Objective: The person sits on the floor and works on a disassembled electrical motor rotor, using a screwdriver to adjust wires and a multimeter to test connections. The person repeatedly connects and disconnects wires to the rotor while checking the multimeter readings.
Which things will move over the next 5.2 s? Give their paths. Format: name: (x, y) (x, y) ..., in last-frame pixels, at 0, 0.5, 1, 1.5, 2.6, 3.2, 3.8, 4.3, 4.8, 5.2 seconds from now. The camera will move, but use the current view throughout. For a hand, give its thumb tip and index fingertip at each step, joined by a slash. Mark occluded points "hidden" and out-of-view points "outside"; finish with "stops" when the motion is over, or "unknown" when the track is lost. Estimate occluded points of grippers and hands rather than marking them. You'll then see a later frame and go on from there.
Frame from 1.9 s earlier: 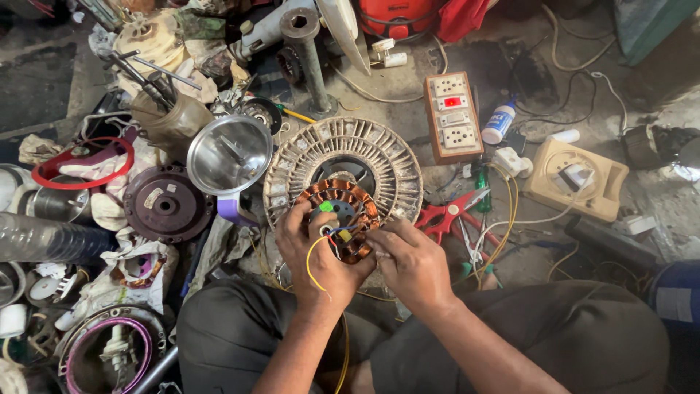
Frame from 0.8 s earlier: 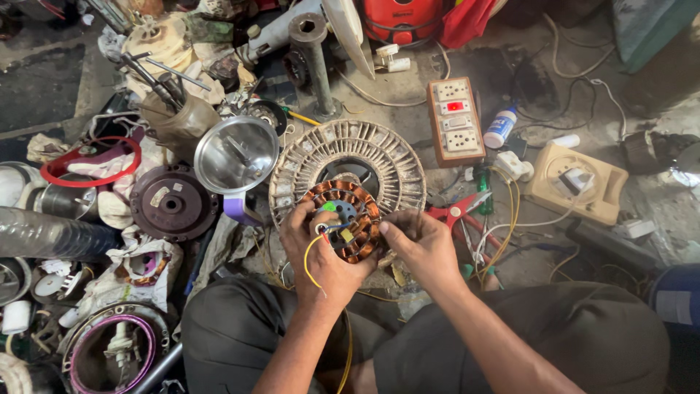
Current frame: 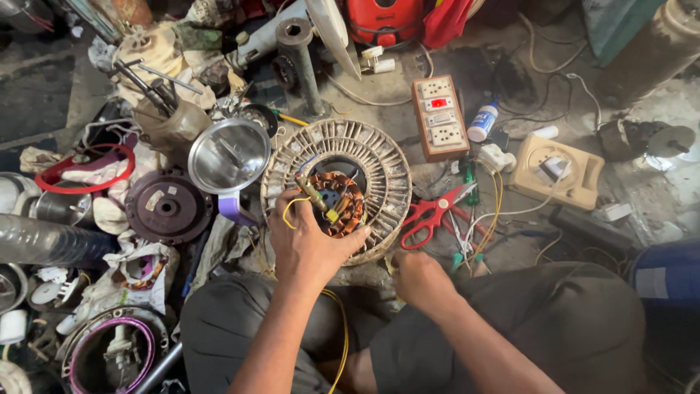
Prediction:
copper-wound motor rotor with shaft: (334, 204) (330, 201) (326, 208) (322, 221) stops
yellow test wire with black plug: (345, 334) (345, 334) (345, 334) (345, 334) (283, 301) (278, 312) (278, 310) (276, 308) (354, 328) (315, 328)
left hand: (363, 232)/(307, 194) (371, 230)/(311, 187) (374, 233)/(320, 201) (362, 258)/(312, 208) (258, 255)/(258, 247) (210, 267)/(218, 245) (203, 281)/(216, 258) (197, 303)/(205, 295) (333, 308)/(332, 299) (269, 285)/(265, 272)
right hand: (396, 271)/(397, 264) (395, 268)/(399, 254) (396, 266)/(397, 247) (390, 258)/(396, 238) (344, 341)/(335, 324) (477, 152)/(484, 138) (465, 133)/(469, 127) (457, 167)/(463, 162) (389, 277)/(379, 280) (399, 258)/(388, 254)

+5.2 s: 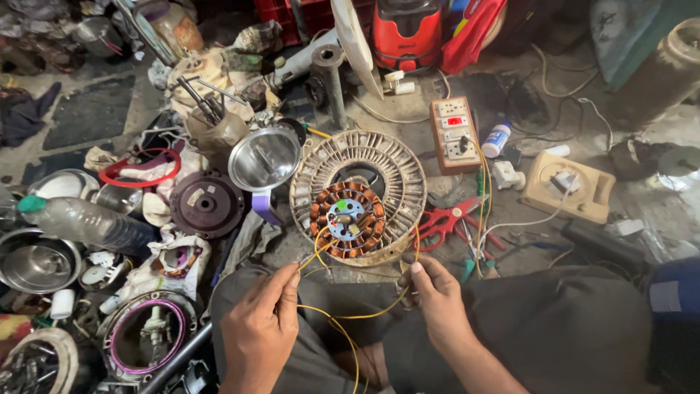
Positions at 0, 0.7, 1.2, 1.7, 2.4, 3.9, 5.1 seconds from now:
yellow test wire with black plug: (334, 318) (333, 323) (331, 322) (334, 324) (335, 326) (332, 322) (294, 303)
left hand: (294, 276)/(291, 264) (296, 279)/(293, 266) (299, 282)/(294, 267) (299, 282)/(294, 267) (298, 284)/(293, 267) (297, 284)/(293, 268) (297, 325)/(309, 313)
right hand: (414, 266)/(404, 262) (404, 269)/(393, 265) (405, 268)/(394, 264) (405, 271)/(394, 264) (409, 277)/(399, 268) (411, 270)/(403, 262) (307, 326)/(313, 321)

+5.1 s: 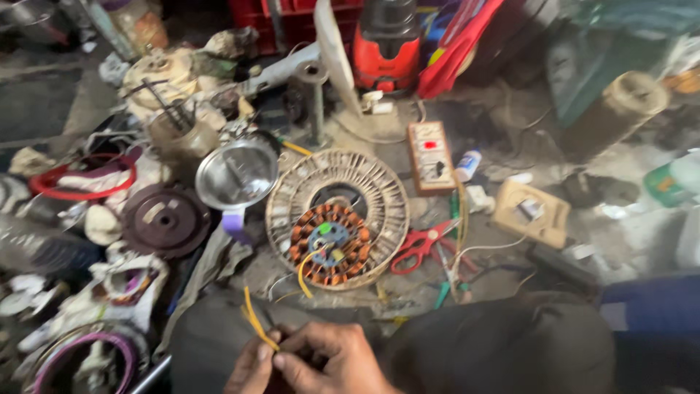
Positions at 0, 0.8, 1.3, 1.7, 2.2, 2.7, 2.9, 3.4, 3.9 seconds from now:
copper-wound motor rotor with shaft: (330, 244) (330, 244) (335, 246) (337, 247) (333, 248) (313, 242) (318, 241) (342, 250) (336, 250)
yellow test wire with black plug: (262, 332) (292, 321) (345, 346) stops
left hand: (263, 353)/(277, 339) (229, 283)/(231, 279) (333, 280)/(296, 230) (338, 244)/(309, 207) (328, 237)/(306, 207) (277, 215)/(296, 207) (283, 210)/(306, 203) (304, 225)/(309, 208) (310, 229)/(299, 201)
right hand: (280, 358)/(285, 352) (428, 184)/(450, 174) (450, 175)/(466, 168) (358, 275)/(365, 256) (360, 259)/(361, 254) (433, 209)/(427, 211) (369, 245)/(366, 240) (361, 251)/(352, 260) (355, 258)/(344, 258)

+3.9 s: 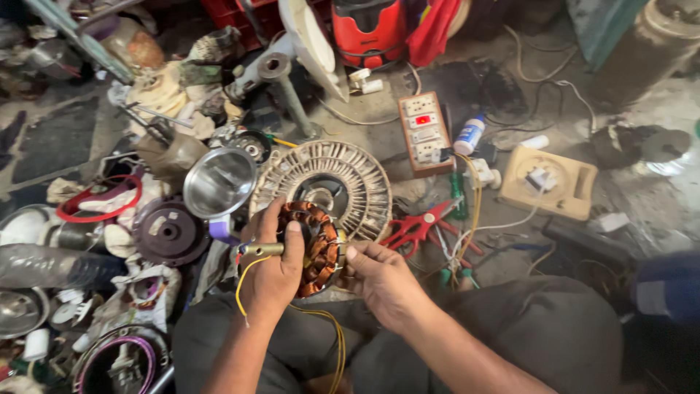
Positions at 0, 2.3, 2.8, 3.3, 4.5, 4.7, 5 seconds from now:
copper-wound motor rotor with shaft: (312, 248) (328, 212) (326, 219) (326, 221) (308, 223) stops
left hand: (295, 226)/(282, 199) (332, 198)/(321, 188) (330, 211)/(323, 201) (332, 212)/(327, 202) (340, 247)/(333, 237) (342, 246)/(332, 233) (342, 244)/(333, 242)

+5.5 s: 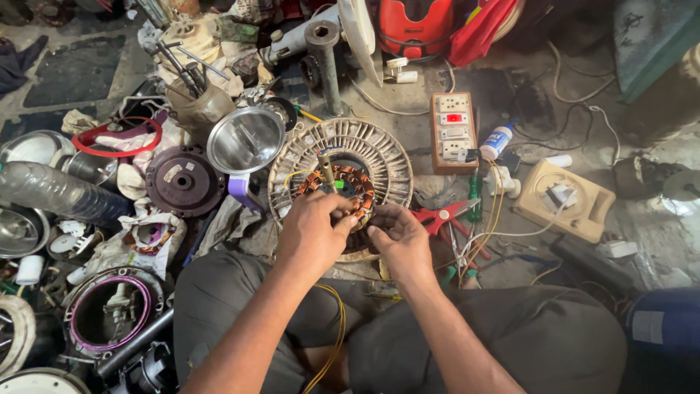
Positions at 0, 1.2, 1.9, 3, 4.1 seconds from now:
left hand: (354, 221)/(347, 211) (347, 219)/(340, 216) (358, 222)/(347, 216) (360, 227)/(356, 223) (357, 232)/(350, 225)
right hand: (370, 228)/(375, 210) (370, 222)/(369, 223) (372, 226)/(365, 225) (365, 229)/(360, 225) (430, 232)/(434, 231)

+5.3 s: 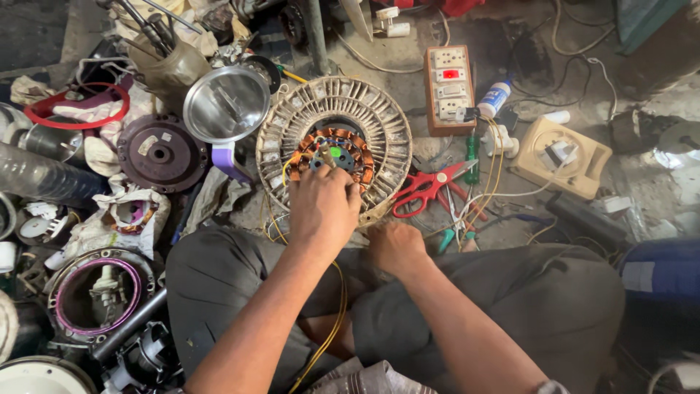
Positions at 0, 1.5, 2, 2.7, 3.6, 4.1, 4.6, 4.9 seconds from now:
copper-wound motor rotor with shaft: (331, 161) (340, 175) (343, 175) (343, 177) (343, 178) (344, 182) (346, 175) (338, 171)
yellow-handled screwdriver: hidden (434, 217) (426, 218) (425, 210) (369, 208) (419, 161) (404, 175) (404, 182)
round ribbed cream fan housing: (334, 151) (322, 166) stops
left hand: (357, 186)/(349, 186) (357, 176)/(320, 133) (366, 177)/(324, 131) (357, 183)/(320, 136) (358, 179)/(321, 135) (356, 175)/(322, 140) (361, 174)/(322, 135) (346, 198)/(328, 179)
right hand: (376, 243)/(378, 240) (406, 206)/(414, 204) (399, 207)/(407, 203) (402, 203)/(399, 201) (392, 210)/(371, 194) (407, 173)/(417, 168) (389, 194)/(395, 183) (385, 197)/(382, 191)

